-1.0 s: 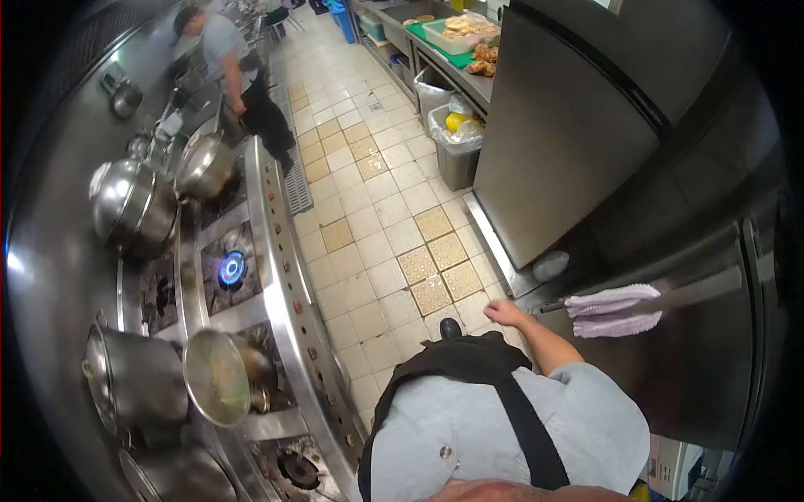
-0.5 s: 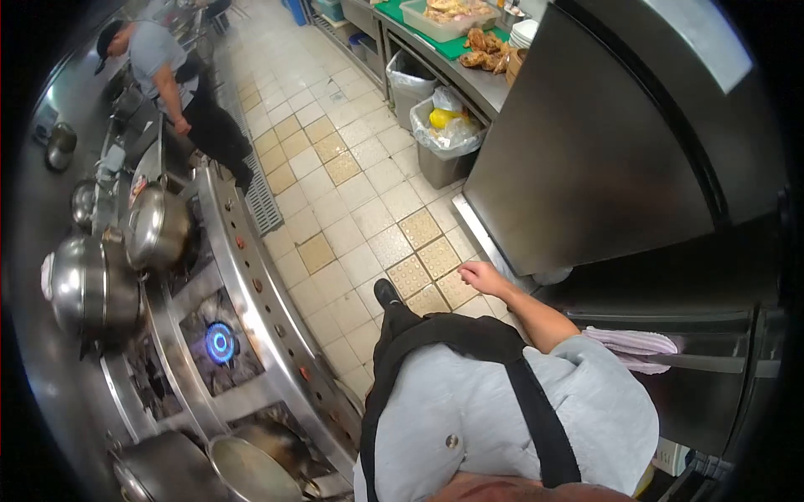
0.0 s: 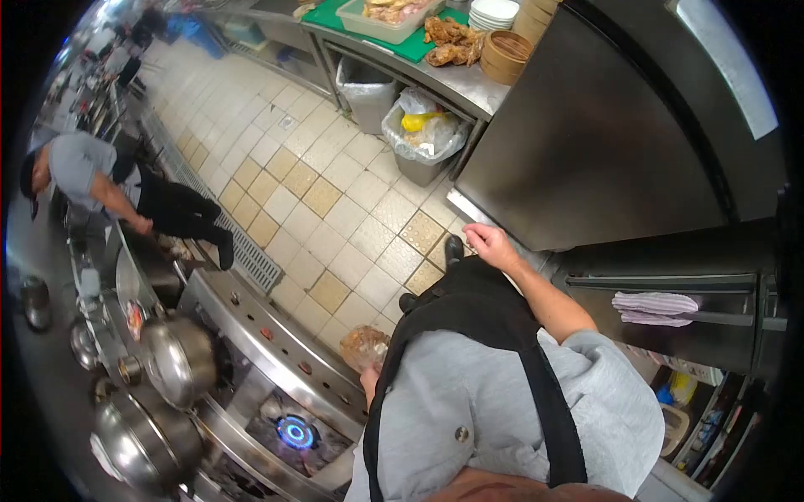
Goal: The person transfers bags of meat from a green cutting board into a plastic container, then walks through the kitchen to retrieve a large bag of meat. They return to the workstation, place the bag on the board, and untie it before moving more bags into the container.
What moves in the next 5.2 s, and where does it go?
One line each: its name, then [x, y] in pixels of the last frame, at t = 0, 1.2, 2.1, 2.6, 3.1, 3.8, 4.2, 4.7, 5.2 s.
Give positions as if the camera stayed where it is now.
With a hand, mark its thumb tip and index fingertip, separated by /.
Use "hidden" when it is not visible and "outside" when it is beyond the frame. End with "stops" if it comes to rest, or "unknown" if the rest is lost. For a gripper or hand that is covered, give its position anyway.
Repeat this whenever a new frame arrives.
large clear plastic bag of brown meat: [364, 348] [260, 211] outside outside outside outside stops
left hand: [374, 359]/[371, 362] [254, 201]/[255, 209] outside outside outside outside outside [233, 103]/[233, 103] [217, 128]/[225, 137]
right hand: [470, 229]/[465, 227] [333, 49]/[332, 52] outside outside outside outside outside outside [274, 33]/[274, 37]

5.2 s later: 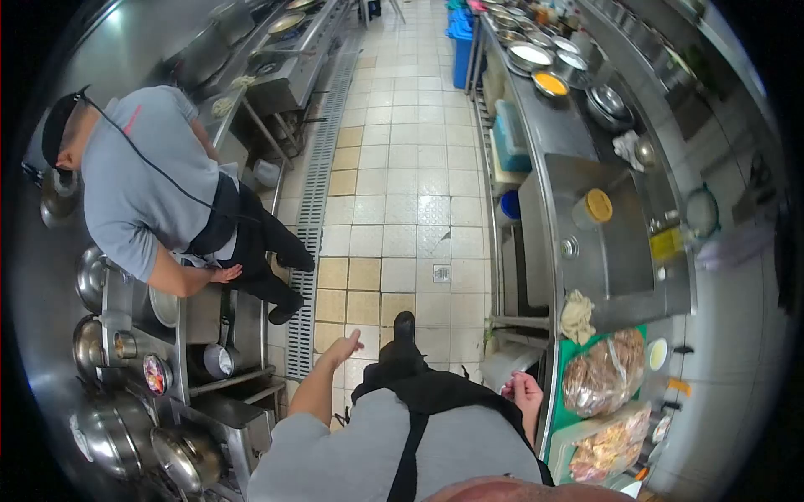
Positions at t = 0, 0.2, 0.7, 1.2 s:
left hand: [361, 335]/[360, 347] [346, 293]/[346, 300] [339, 209]/[340, 217] [358, 268]/[355, 276]
right hand: [517, 373]/[513, 370] [486, 317]/[484, 314] [484, 234]/[481, 237] [458, 91]/[456, 98]

